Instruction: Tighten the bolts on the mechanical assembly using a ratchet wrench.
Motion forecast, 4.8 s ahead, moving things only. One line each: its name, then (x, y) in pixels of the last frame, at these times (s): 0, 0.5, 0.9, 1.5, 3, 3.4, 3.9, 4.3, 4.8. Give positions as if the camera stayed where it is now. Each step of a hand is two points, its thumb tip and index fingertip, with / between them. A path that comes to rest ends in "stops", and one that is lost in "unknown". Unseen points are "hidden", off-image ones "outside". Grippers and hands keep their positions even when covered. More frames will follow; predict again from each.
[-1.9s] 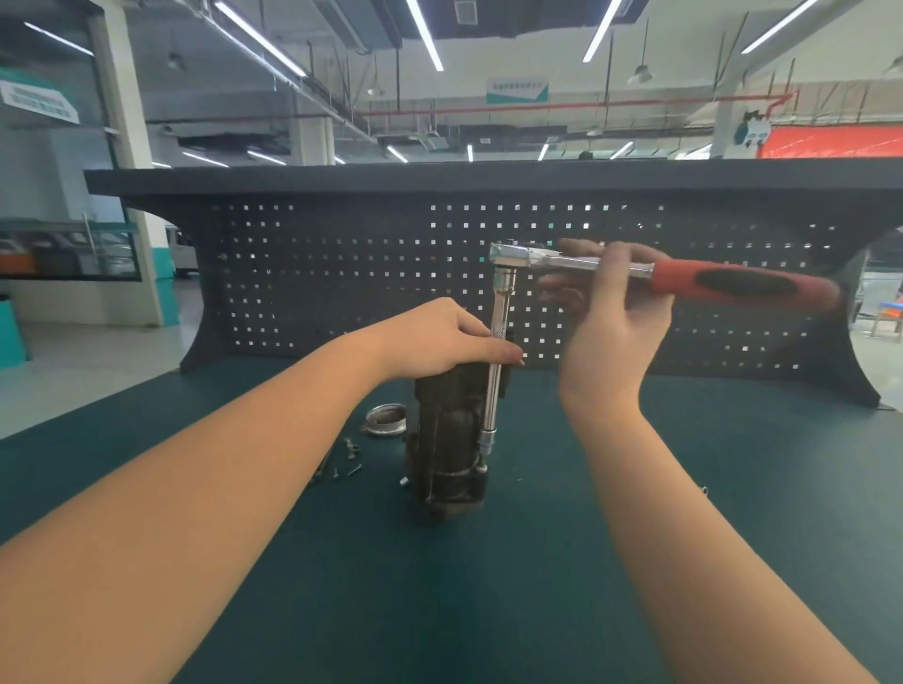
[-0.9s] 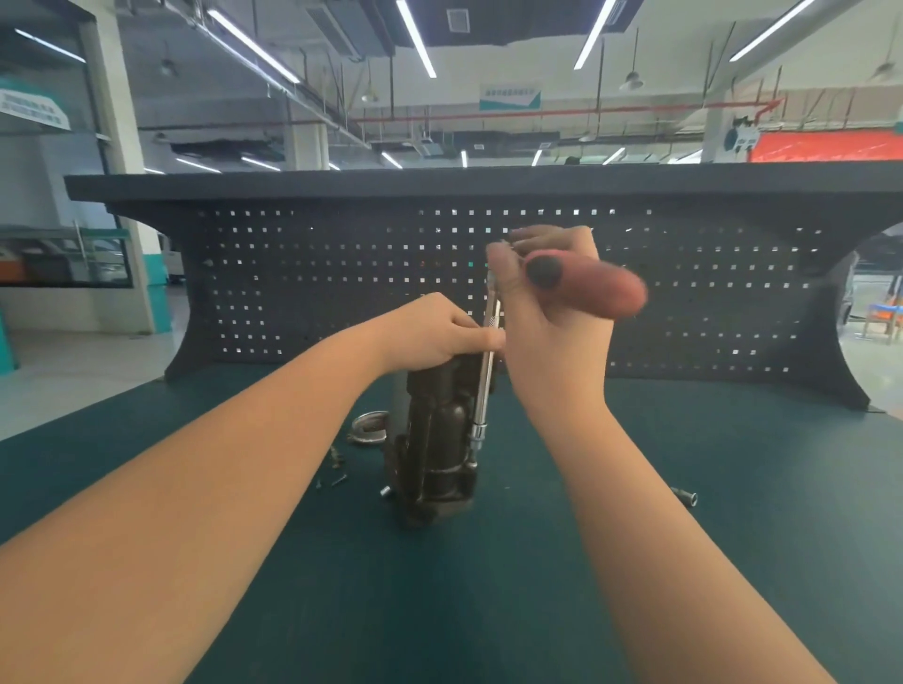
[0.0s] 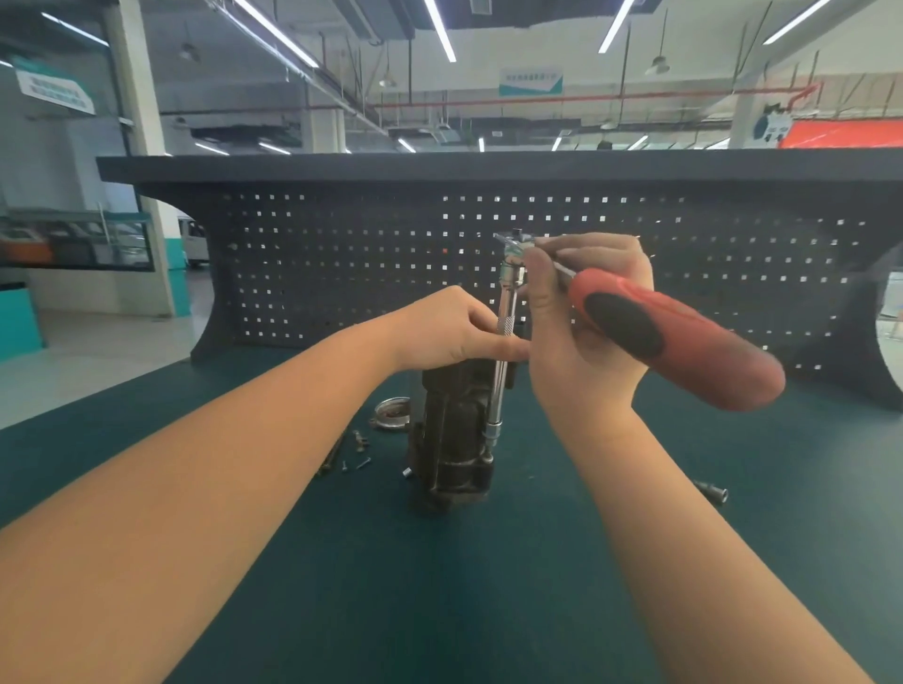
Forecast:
ratchet wrench with red handle and extension: (570, 278) (642, 268) (647, 265) (653, 260) (590, 280) (650, 266) (660, 275) (668, 282) (608, 265)
left hand: (547, 358)/(474, 359) (545, 343)/(540, 362) (506, 355)/(495, 375) (538, 346)/(524, 363) (534, 342)/(490, 352) (540, 337)/(496, 348) (523, 341)/(508, 352) (539, 345)/(528, 349) (525, 351)/(460, 357)
right hand: (539, 236)/(547, 232) (620, 241)/(632, 242) unknown

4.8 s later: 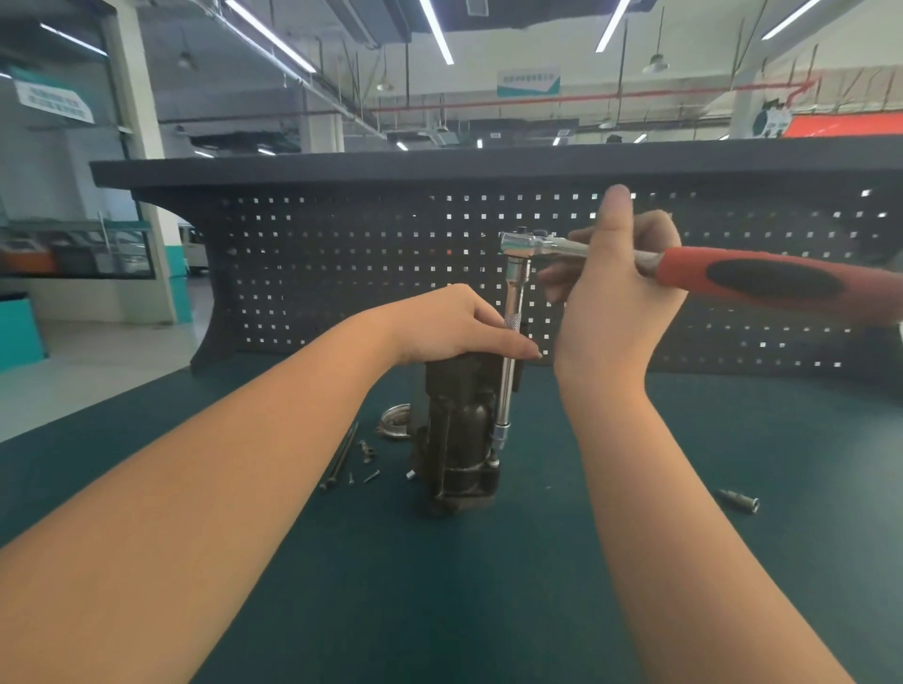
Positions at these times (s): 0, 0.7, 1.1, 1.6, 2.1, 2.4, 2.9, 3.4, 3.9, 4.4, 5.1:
ratchet wrench with red handle and extension: (642, 261) (655, 254) (604, 260) (641, 264) (647, 266) (760, 251) (753, 345) (708, 471) (710, 504) (718, 507) (718, 507)
black and silver mechanical assembly: (460, 423) (454, 420) (460, 415) (459, 420) (455, 415) (460, 415) (461, 418) (462, 419) (449, 418) (458, 410) (514, 423)
left hand: (548, 357)/(474, 363) (550, 342)/(479, 358) (538, 335)/(512, 361) (558, 346)/(493, 364) (555, 340)/(523, 362) (553, 305)/(535, 358) (522, 356)/(552, 351) (536, 362)/(560, 355) (523, 354)/(543, 347) (528, 335)/(550, 336) (479, 483)/(487, 499)
right hand: (620, 195)/(606, 246) (644, 223)/(641, 235) (585, 227)/(594, 238) (630, 244)/(621, 247) (635, 238)/(640, 248) (741, 220)/(735, 223) (744, 332)/(739, 330) (698, 460)/(698, 462) (707, 494)/(717, 509) (434, 432)/(474, 412) (508, 456)/(532, 425)

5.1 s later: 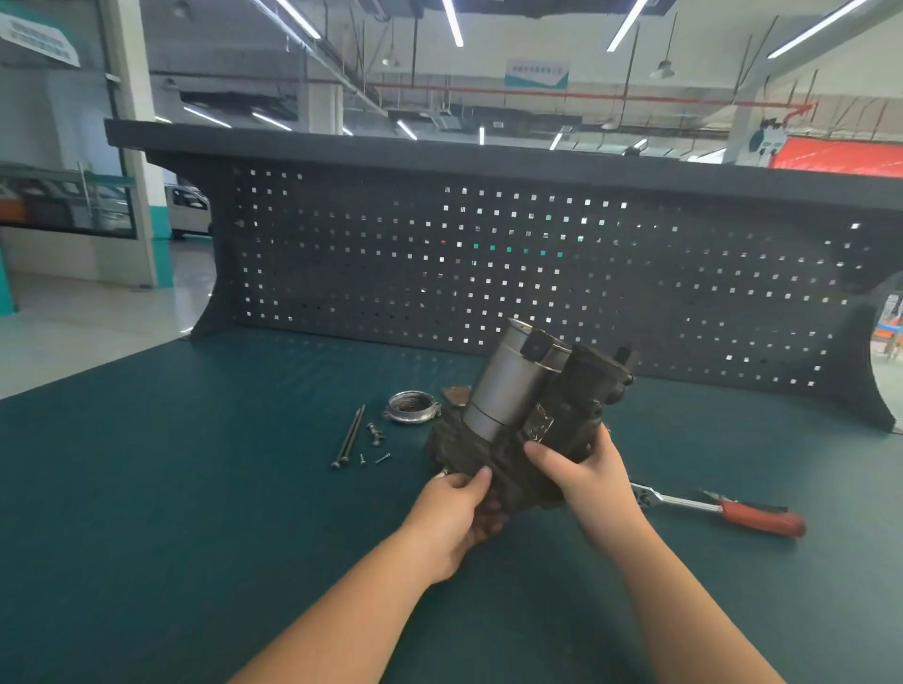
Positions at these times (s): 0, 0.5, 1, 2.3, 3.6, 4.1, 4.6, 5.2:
black and silver mechanical assembly: (529, 419) (536, 426) (514, 424) (498, 419) (547, 465) (622, 482) (625, 465) (608, 449)
left hand: (491, 472)/(500, 487) (506, 476)/(497, 504) (497, 433)/(480, 482) (485, 390)/(460, 351) (529, 446)/(513, 406) (678, 546)/(636, 427) (634, 378)/(601, 359) (565, 317)/(575, 322)
right hand: (524, 449)/(544, 422) (538, 467)/(554, 430) (499, 459)/(536, 430) (538, 474)/(531, 450) (570, 431)/(580, 426) unknown

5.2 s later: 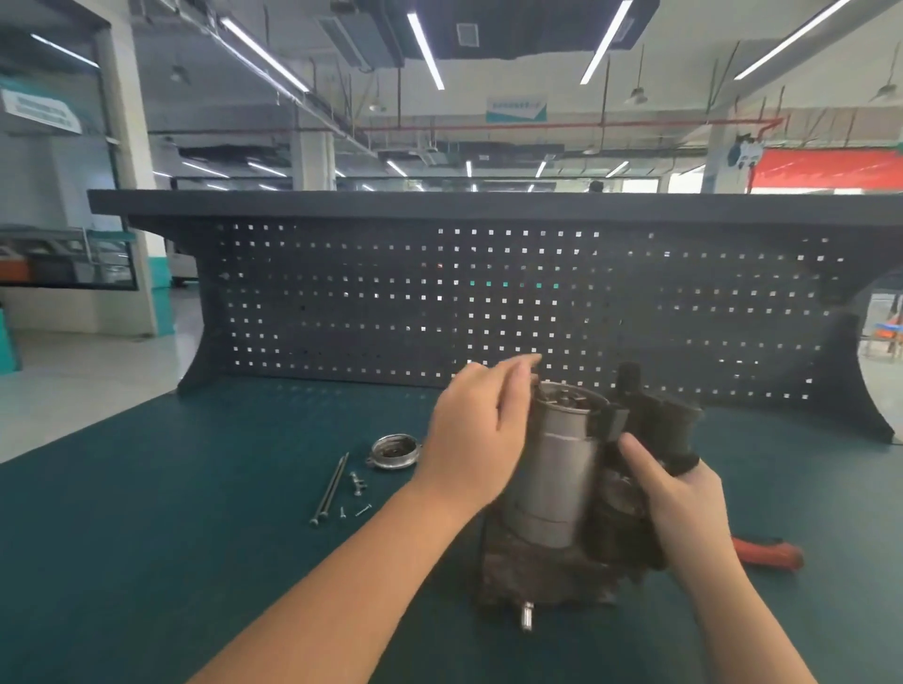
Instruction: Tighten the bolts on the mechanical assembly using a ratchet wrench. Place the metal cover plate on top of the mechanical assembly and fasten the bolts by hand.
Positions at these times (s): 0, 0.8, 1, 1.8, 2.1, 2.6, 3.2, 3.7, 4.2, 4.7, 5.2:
black and silver mechanical assembly: (578, 494) (571, 497) (568, 495) (559, 511) (548, 504) (544, 504) (550, 528) (564, 544) (561, 552) (543, 555) (543, 546)
round metal cover plate: (395, 451) (421, 372) (497, 308) (548, 387) (521, 392) (537, 389) (542, 399) (569, 428) (567, 429) (550, 439) (569, 442)
left hand: (517, 364)/(534, 365) (449, 389)/(414, 356) (515, 297)/(472, 289) (591, 452)/(526, 357) (577, 438)/(496, 375) (581, 475)/(492, 385) (617, 526)/(544, 400) (639, 558)/(555, 440) (640, 549)/(560, 441) (594, 536)/(522, 457) (336, 512)/(312, 521)
right hand: (613, 440)/(618, 453) (598, 438)/(608, 452) (593, 438)/(607, 453) (588, 434)/(575, 442) (659, 397)/(685, 367) (506, 406)/(533, 374) (565, 429)/(530, 385) (516, 449)/(524, 407) (545, 473)/(540, 402) (512, 446)/(543, 416) (523, 483)/(566, 429)

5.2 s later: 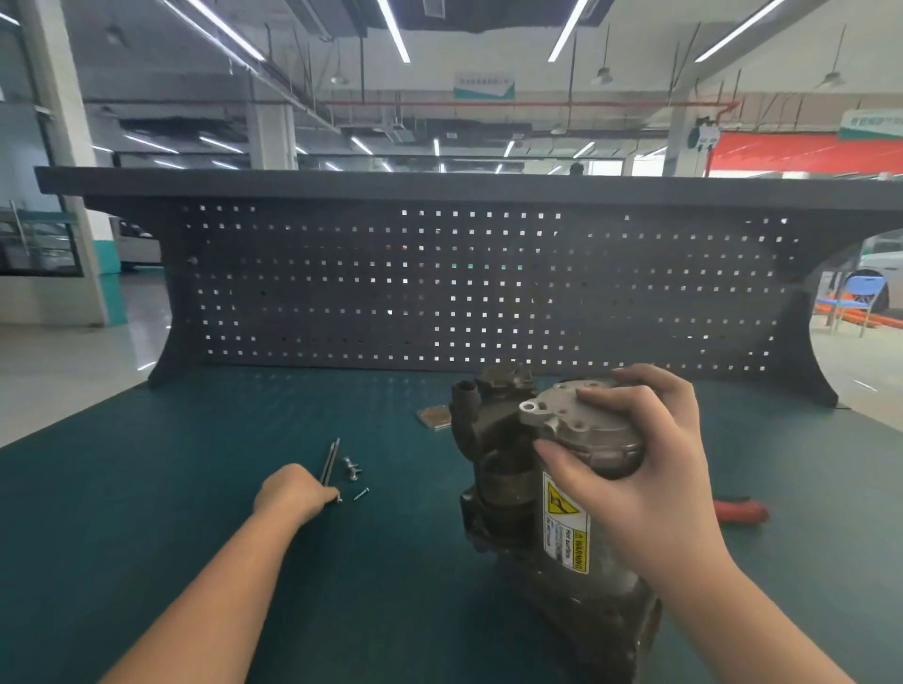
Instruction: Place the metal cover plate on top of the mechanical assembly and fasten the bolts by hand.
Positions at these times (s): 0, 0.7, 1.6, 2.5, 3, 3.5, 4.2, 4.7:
black and silver mechanical assembly: (557, 515) (566, 524) (573, 524) (564, 536) stops
long steel bolt: (330, 467) (346, 311) (497, 308) (536, 486) (535, 495) (528, 478) stops
left hand: (333, 497)/(310, 507) (279, 315)/(304, 338) (470, 199)/(479, 229) (524, 397)/(527, 408) (515, 402)/(519, 384) (524, 540)/(548, 539) (523, 539)/(541, 531) (315, 480)/(291, 490)

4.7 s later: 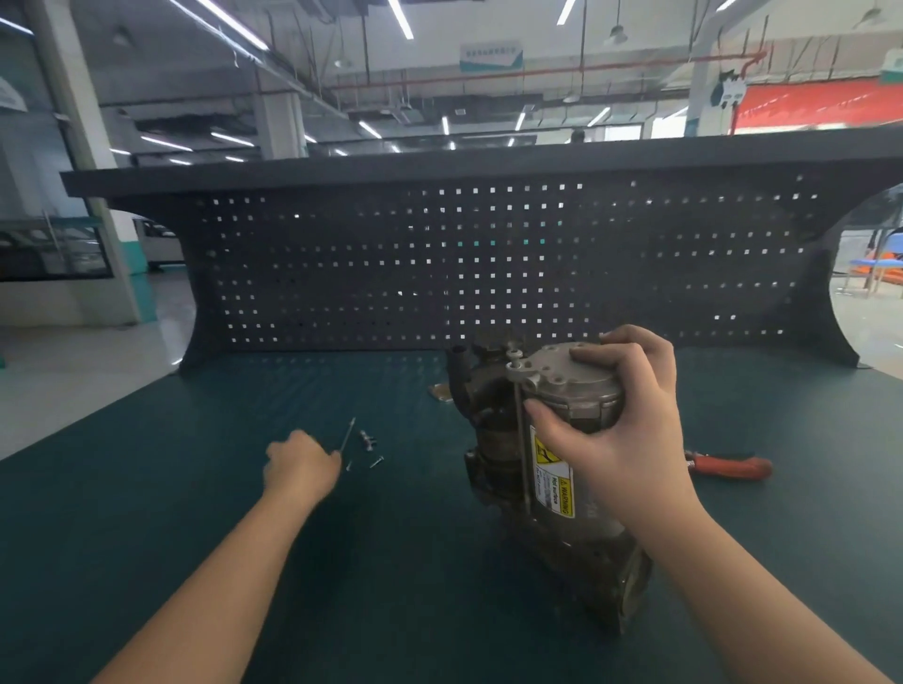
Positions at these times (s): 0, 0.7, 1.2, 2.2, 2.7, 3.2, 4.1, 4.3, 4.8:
black and silver mechanical assembly: (550, 479) (557, 470) (579, 488) (592, 500) (591, 498) (596, 496) (596, 500) (590, 492) (587, 476)
round metal cover plate: (571, 375) (582, 370) (603, 375) stops
long steel bolt: (344, 441) (312, 253) (636, 325) (751, 222) (686, 243) (673, 449) (635, 433) (635, 427) (666, 431)
left hand: (333, 450)/(311, 460) (257, 276)/(265, 280) (599, 340)/(591, 337) (650, 403)/(591, 397) (641, 389)/(615, 353) (640, 381)/(624, 352) (639, 377)/(622, 362) (640, 359)/(607, 373) (642, 332)/(650, 332)
right hand: (534, 412)/(572, 362) (530, 411)/(633, 302) (528, 415)/(614, 295) (713, 125)/(694, 245) (616, 198)/(665, 260) (641, 328)/(641, 331) (629, 488)/(624, 482) (628, 490)/(629, 488) (647, 435)/(652, 445)

